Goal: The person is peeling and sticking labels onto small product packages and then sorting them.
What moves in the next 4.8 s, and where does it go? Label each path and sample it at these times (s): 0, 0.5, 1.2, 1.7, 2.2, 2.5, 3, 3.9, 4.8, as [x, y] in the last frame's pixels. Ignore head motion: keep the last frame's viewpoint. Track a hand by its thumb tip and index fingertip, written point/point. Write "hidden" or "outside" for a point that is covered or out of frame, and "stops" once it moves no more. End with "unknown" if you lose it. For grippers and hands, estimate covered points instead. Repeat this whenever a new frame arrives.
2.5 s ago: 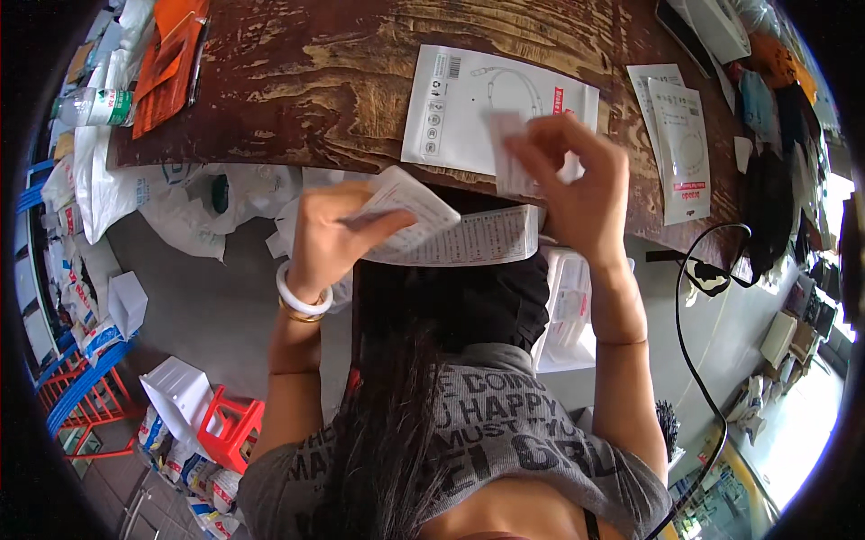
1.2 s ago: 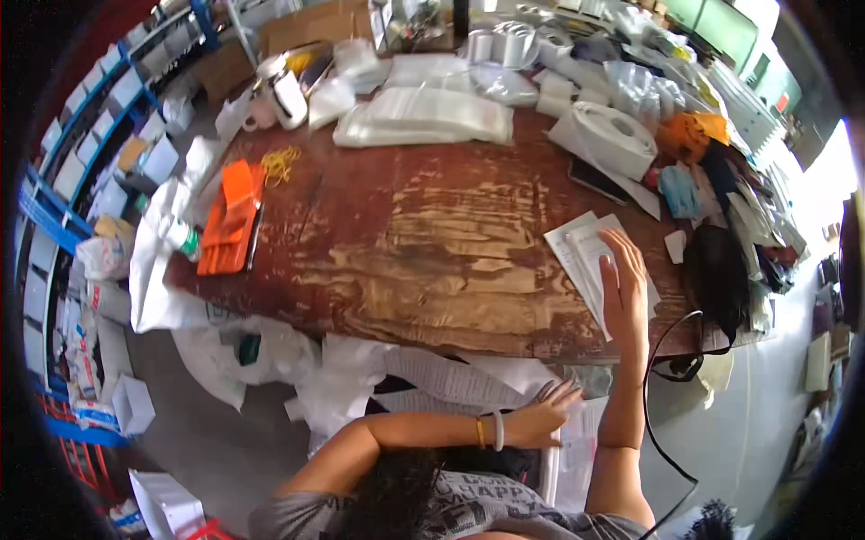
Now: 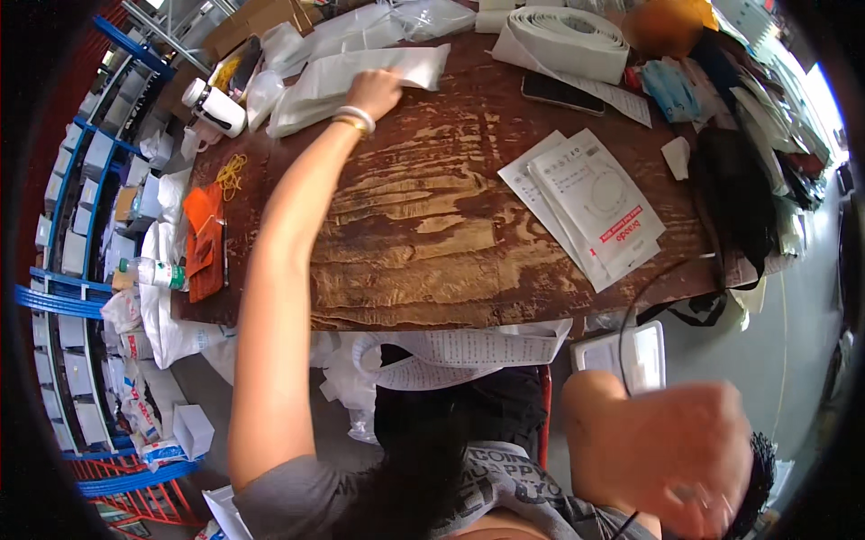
stack of white cable pouches: [354, 84] [389, 242] [387, 270] [402, 283] [388, 275] [380, 271] stops
clear plastic wrapper bag: [354, 84] [392, 247] [389, 276] [402, 288] [389, 286] [379, 277] stops
left hand: [383, 87]/[380, 82] [367, 316]/[373, 288] [404, 353]/[406, 356] [411, 359]/[405, 354] [332, 340]/[331, 336] [357, 368]/[352, 351] [414, 453]/[399, 415] [308, 538]/[323, 516] outside
right hand: [735, 486]/outside outside [422, 352]/[420, 353] [424, 349]/[432, 355] [467, 340]/[478, 341] [480, 378]/[477, 359] [470, 515]/[437, 483] [470, 505]/[476, 502] outside

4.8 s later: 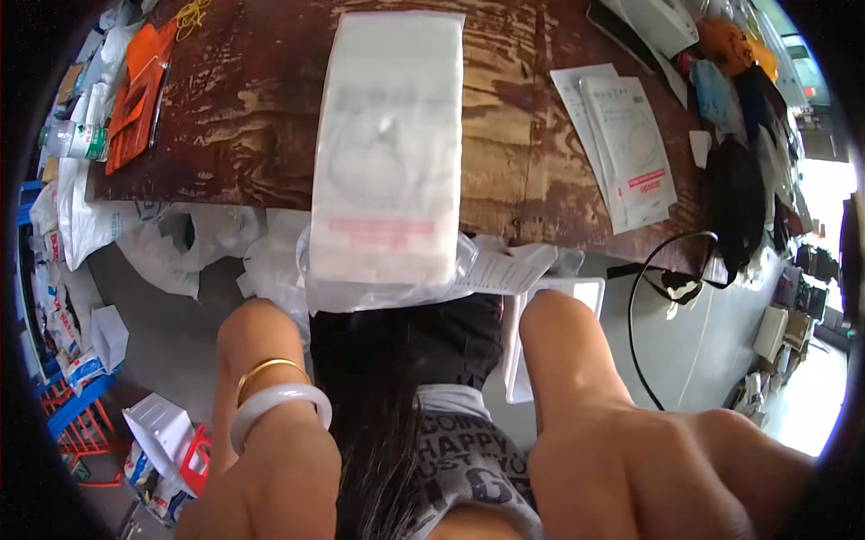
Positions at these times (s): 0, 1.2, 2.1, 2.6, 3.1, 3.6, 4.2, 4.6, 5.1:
stack of white cable pouches: [388, 151] [388, 151] [388, 151] [388, 151] [388, 151] [388, 151] [388, 151] [393, 141] [398, 129]
clear plastic wrapper bag: [388, 162] [388, 162] [388, 162] [388, 162] [388, 162] [388, 162] [388, 162] [392, 147] [396, 137]

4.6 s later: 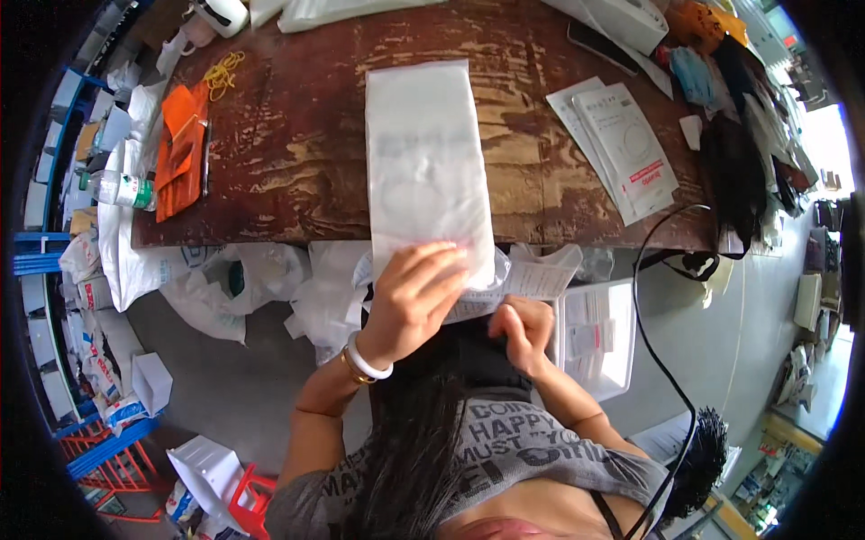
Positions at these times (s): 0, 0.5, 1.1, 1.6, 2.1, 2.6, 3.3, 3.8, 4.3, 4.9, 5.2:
stack of white cable pouches: [428, 173] [421, 165] [424, 200] [428, 243] [449, 252] [400, 262] [395, 233] [391, 234] [371, 235] [381, 215] [432, 184]
clear plastic wrapper bag: [428, 178] [425, 171] [424, 209] [433, 255] [453, 259] [446, 270] [423, 239] [432, 242] [419, 249] [394, 234] [421, 207]
left hand: [461, 285]/[462, 270] [456, 256]/[448, 263] [379, 235]/[388, 265] [381, 293]/[391, 285] [418, 262]/[421, 265] [328, 265]/[342, 253] [318, 219]/[332, 199] [310, 208]/[349, 197] [356, 240]/[331, 193] [309, 203]/[319, 178] [346, 243]/[330, 219]
right hand: [496, 306]/[493, 324] [491, 252]/[458, 268] [455, 274]/[434, 274] [520, 263]/[498, 268] [450, 274]/[430, 281] [573, 226]/[539, 251] [503, 215]/[476, 214] [532, 223]/[474, 202] [514, 251]/[500, 232] [416, 235]/[412, 202] [451, 194]/[445, 179]

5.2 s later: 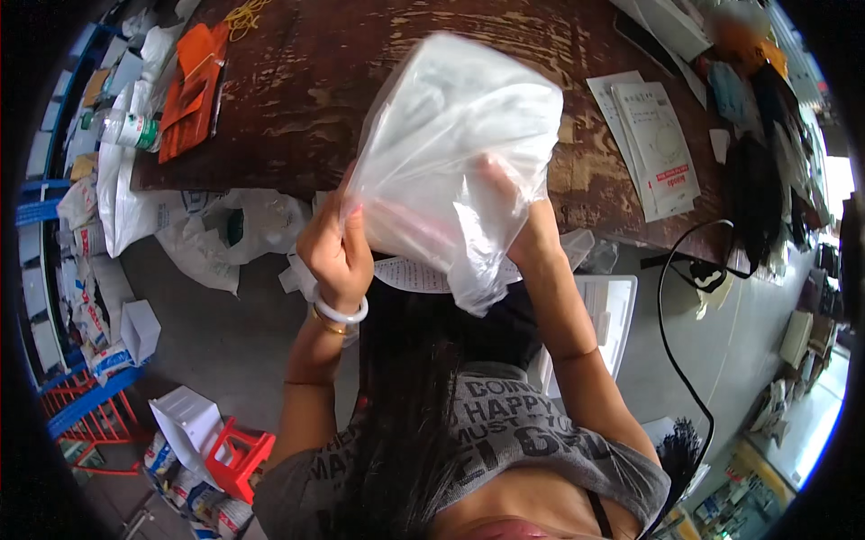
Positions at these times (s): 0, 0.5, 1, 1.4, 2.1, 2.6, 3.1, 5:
stack of white cable pouches: [457, 151] [488, 226] [487, 80] [486, 120] [485, 116] [480, 114] [476, 114] [496, 111]
clear plastic wrapper bag: [453, 173] [223, 118] [241, 264] [299, 311] stops
left hand: [361, 201]/[348, 173] [130, 193]/[135, 195] [244, 288]/[241, 294] [267, 142]/[271, 125] [342, 55]/[371, 40] [441, 192]/[427, 135] [466, 205]/[424, 141] [453, 114]/[450, 59]
right hand: [482, 164]/[474, 147] [533, 280]/[523, 206] [558, 129]/[553, 110] [546, 134]/[522, 107] [525, 133]/[517, 77] [518, 126]/[516, 79] [525, 128]/[518, 77] [527, 118]/[508, 55]

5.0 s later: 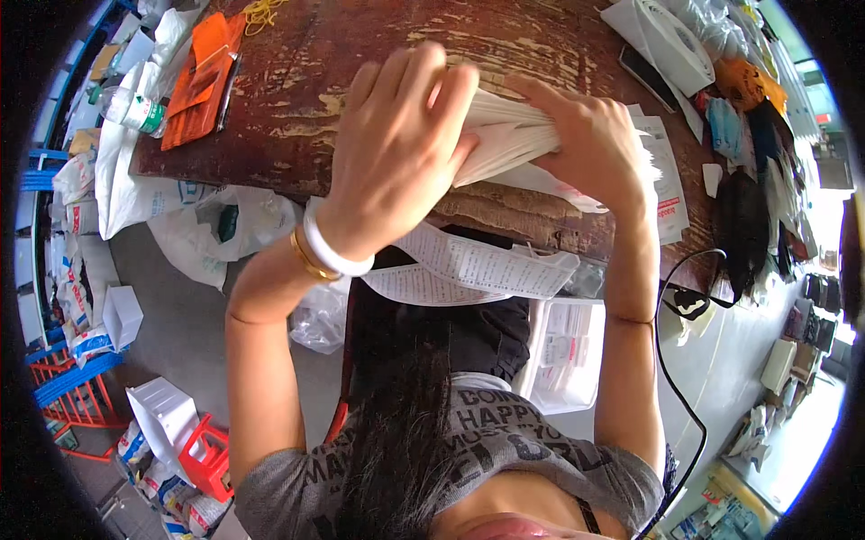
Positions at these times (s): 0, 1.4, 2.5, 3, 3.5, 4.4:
stack of white cable pouches: [503, 135] [371, 84] [468, 104] [409, 128] stops
stack of white cable pouches: hidden [568, 111] [457, 11] stops
left hand: [464, 136]/[470, 83] [356, 63]/[352, 76] [334, 61]/[406, 76] [458, 218]/[457, 207] [499, 292]/[496, 280] [384, 293]/[380, 285]
right hand: [532, 144]/[521, 82] [617, 106]/[569, 58] [473, 133]/[451, 139] [487, 442]/[420, 466] [547, 479]/[539, 508] [472, 95]/[492, 44]

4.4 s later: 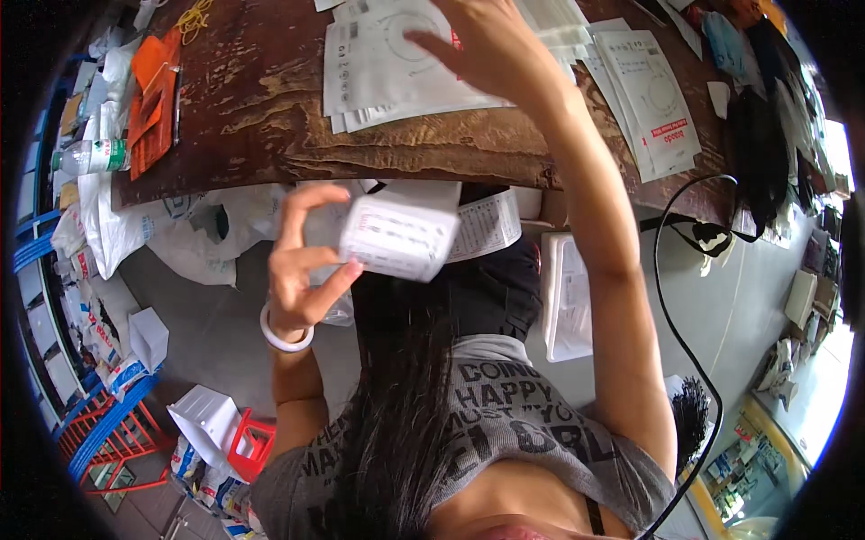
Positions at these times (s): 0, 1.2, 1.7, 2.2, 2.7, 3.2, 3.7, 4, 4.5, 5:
long strip of printed labels: [426, 234] [356, 220] [386, 207] [362, 226] [390, 221] [421, 214] [428, 214] [406, 224] [415, 209] [425, 219]
white cable pouch with red logo: [412, 57] [421, 101] [421, 101] [421, 101] [421, 101] [421, 101] [429, 110] [427, 132] [635, 91] [630, 93]
white cable pouch with red logo: hidden hidden hidden hidden hidden hidden hidden [454, 60] [454, 60] [470, 110]
small printed label sticker: hidden hidden hidden hidden [410, 207] [420, 119] [427, 127] [422, 155] hidden hidden
left hand: [356, 272]/[352, 264] [370, 231]/[358, 194] [384, 212]/[368, 181] [390, 224]/[388, 205] [393, 228]/[394, 207] [404, 231]/[402, 218] [404, 228]/[404, 222] [390, 243]/[394, 219] [400, 215]/[399, 191] [416, 223]/[423, 199]
right hand: [407, 37]/outside [407, 252]/[388, 228] [449, 517]/[463, 508] [388, 242]/[389, 222] [403, 215]/[408, 190] [419, 126]/[433, 121] [420, 121]/[446, 77] [469, 188]/[424, 155] [597, 88]/[614, 58] [465, 170]/[465, 125]

